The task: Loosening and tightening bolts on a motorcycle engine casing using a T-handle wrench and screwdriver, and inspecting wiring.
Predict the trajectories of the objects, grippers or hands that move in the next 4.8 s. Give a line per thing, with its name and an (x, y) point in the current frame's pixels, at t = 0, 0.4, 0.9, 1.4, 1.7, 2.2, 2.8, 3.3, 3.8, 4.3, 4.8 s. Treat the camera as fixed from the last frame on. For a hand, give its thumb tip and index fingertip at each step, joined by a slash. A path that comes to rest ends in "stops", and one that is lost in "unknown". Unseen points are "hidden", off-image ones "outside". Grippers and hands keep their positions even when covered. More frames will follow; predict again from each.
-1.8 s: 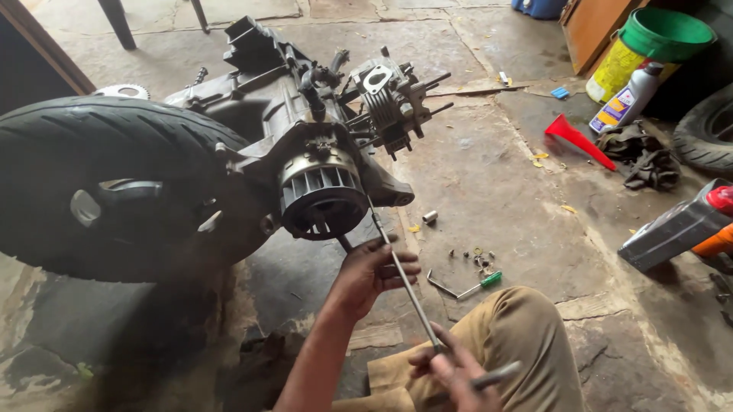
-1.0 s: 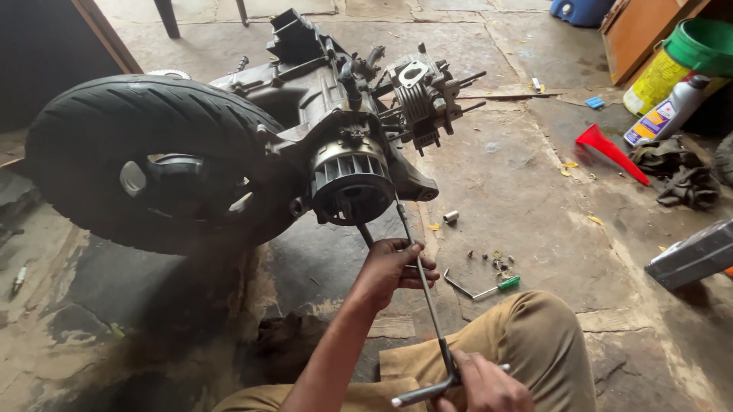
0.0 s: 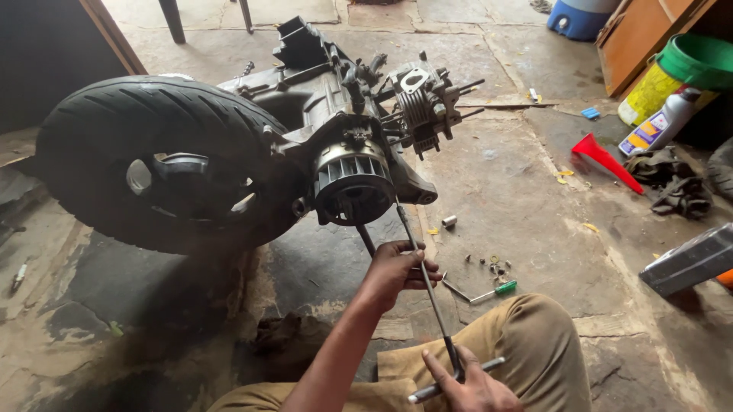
left hand: (421, 249)/(426, 248) (418, 246)/(425, 247) (426, 246)/(428, 240) (428, 244)/(423, 237) (422, 239)/(423, 230) (428, 252)/(423, 238) (423, 250)/(422, 241) (428, 255)/(431, 249) (429, 259)/(418, 261) (428, 250)/(422, 255) (424, 247)/(421, 253)
right hand: (454, 374)/(437, 351) (531, 305)/(514, 302) (437, 289)/(420, 298) (437, 286)/(428, 299) (437, 296)/(422, 304) (442, 290)/(427, 304) (436, 298)/(425, 306) (432, 302)/(427, 307) (435, 295)/(413, 302) (433, 292)/(414, 302) (435, 279)/(419, 293)

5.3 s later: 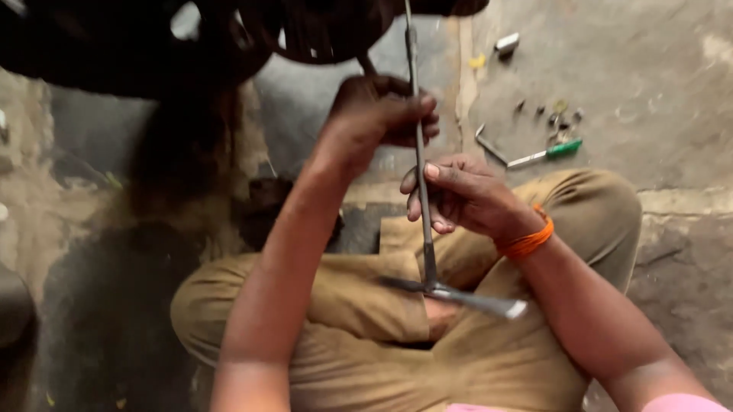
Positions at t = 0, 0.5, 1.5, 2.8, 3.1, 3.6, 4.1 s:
metal T-handle wrench: (424, 200) (426, 193) (434, 181) (408, 191) (426, 182) (417, 182) (426, 178)
left hand: (427, 99)/(427, 101) (430, 106)/(423, 111) (423, 81)/(438, 80) (414, 79)/(425, 55) (420, 88)/(424, 73) (413, 79)/(425, 68) (416, 82)/(432, 78)
right hand: (434, 165)/(409, 187) (433, 163)/(410, 189) (441, 150)/(422, 170) (422, 156)/(397, 173) (423, 158)/(421, 168) (420, 161)/(409, 173) (421, 157)/(416, 162)

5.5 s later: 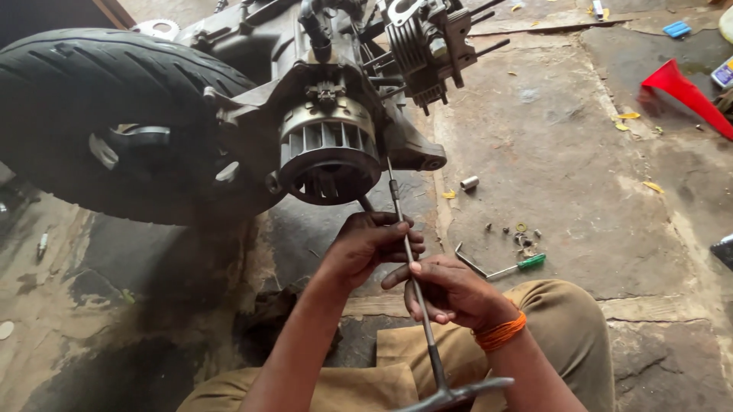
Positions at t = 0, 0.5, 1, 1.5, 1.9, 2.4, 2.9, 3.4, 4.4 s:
metal T-handle wrench: (421, 303) (426, 303) (425, 302) (422, 301) (420, 292) (413, 285) (418, 301) (420, 284) (425, 294)
left hand: (404, 224)/(412, 226) (404, 223)/(415, 221) (408, 222)/(421, 225) (409, 218)/(415, 225) (408, 218)/(416, 221) (404, 220)/(412, 225) (404, 224)/(412, 231) (400, 224)/(420, 232) (405, 229)/(425, 241)
right hand: (417, 263)/(391, 285) (420, 261)/(397, 284) (419, 262)/(400, 282) (415, 261)/(402, 283) (416, 263)/(405, 285) (425, 296)/(393, 291) (459, 362)/(436, 339) (472, 333)/(428, 330) (442, 344)/(441, 323)

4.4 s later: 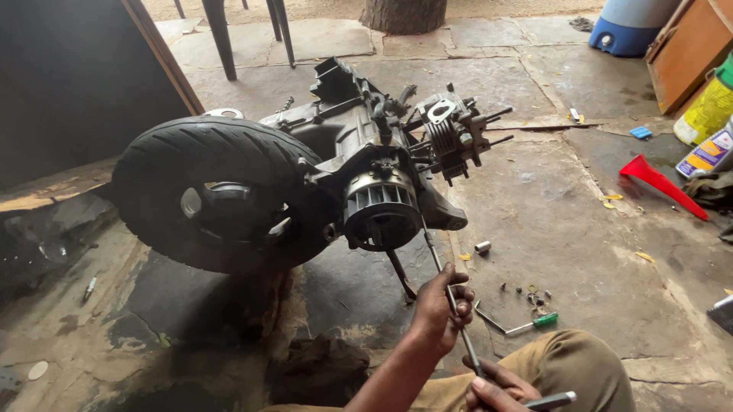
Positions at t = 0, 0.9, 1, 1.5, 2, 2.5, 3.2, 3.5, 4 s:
metal T-handle wrench: (462, 327) (463, 334) (461, 329) (464, 340) (487, 298) (460, 272) (454, 255) stops
left hand: (446, 266)/(463, 278) (447, 263)/(464, 272) (446, 264)/(463, 272) (446, 266)/(464, 275) (488, 276)/(488, 268) (462, 264)/(447, 235) (487, 277)/(489, 310) (486, 272)/(470, 309) (484, 267)/(472, 309)

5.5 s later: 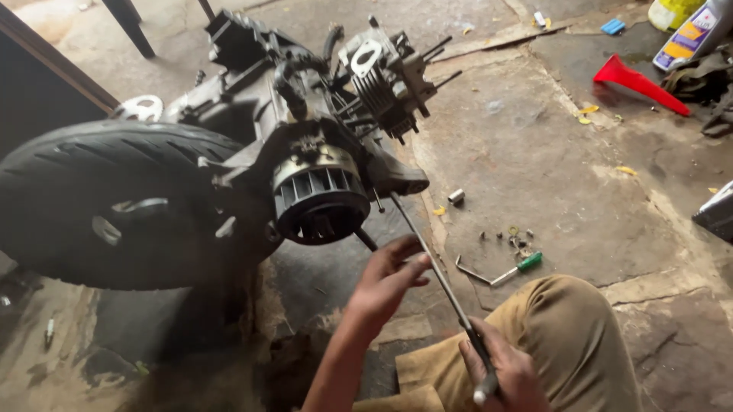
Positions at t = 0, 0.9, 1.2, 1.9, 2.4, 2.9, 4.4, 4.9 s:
metal T-handle wrench: (447, 288) (433, 257) (430, 256) (419, 247) (406, 261) (432, 241) (419, 261) (420, 258)
left hand: (426, 255)/(422, 233) (422, 245)/(412, 232) (411, 246)/(432, 239) (411, 261)/(443, 257) (541, 295)/(500, 306) (511, 298)/(491, 307) (476, 273)/(469, 310) (507, 259)/(498, 297)
right hand: (466, 342)/(473, 317) (437, 291)/(441, 260) (436, 287)/(437, 260) (423, 299)/(429, 281) (408, 298)/(410, 302) (472, 271)/(464, 253) (427, 293)/(431, 285) (417, 298)/(422, 286)

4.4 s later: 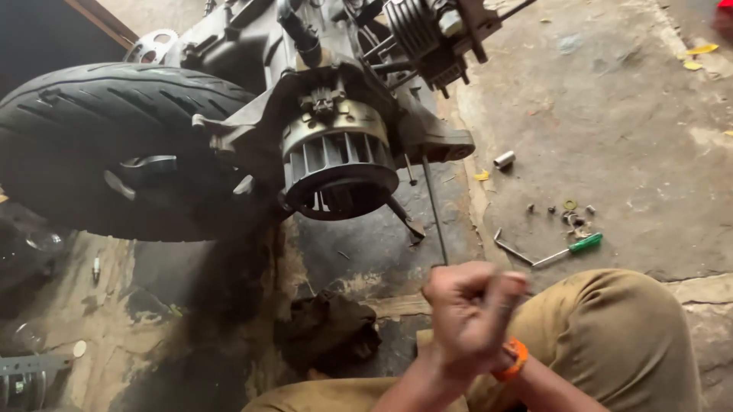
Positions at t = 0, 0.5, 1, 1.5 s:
metal T-handle wrench: (441, 243) (443, 234) (441, 219) (436, 251)
left hand: (514, 276)/(499, 314) (557, 255)/(537, 300) (552, 260)/(514, 288) (391, 268)/(367, 280)
right hand: (448, 276)/(454, 267) (437, 274)/(444, 259) (444, 256)/(437, 258) (424, 282)/(422, 270)

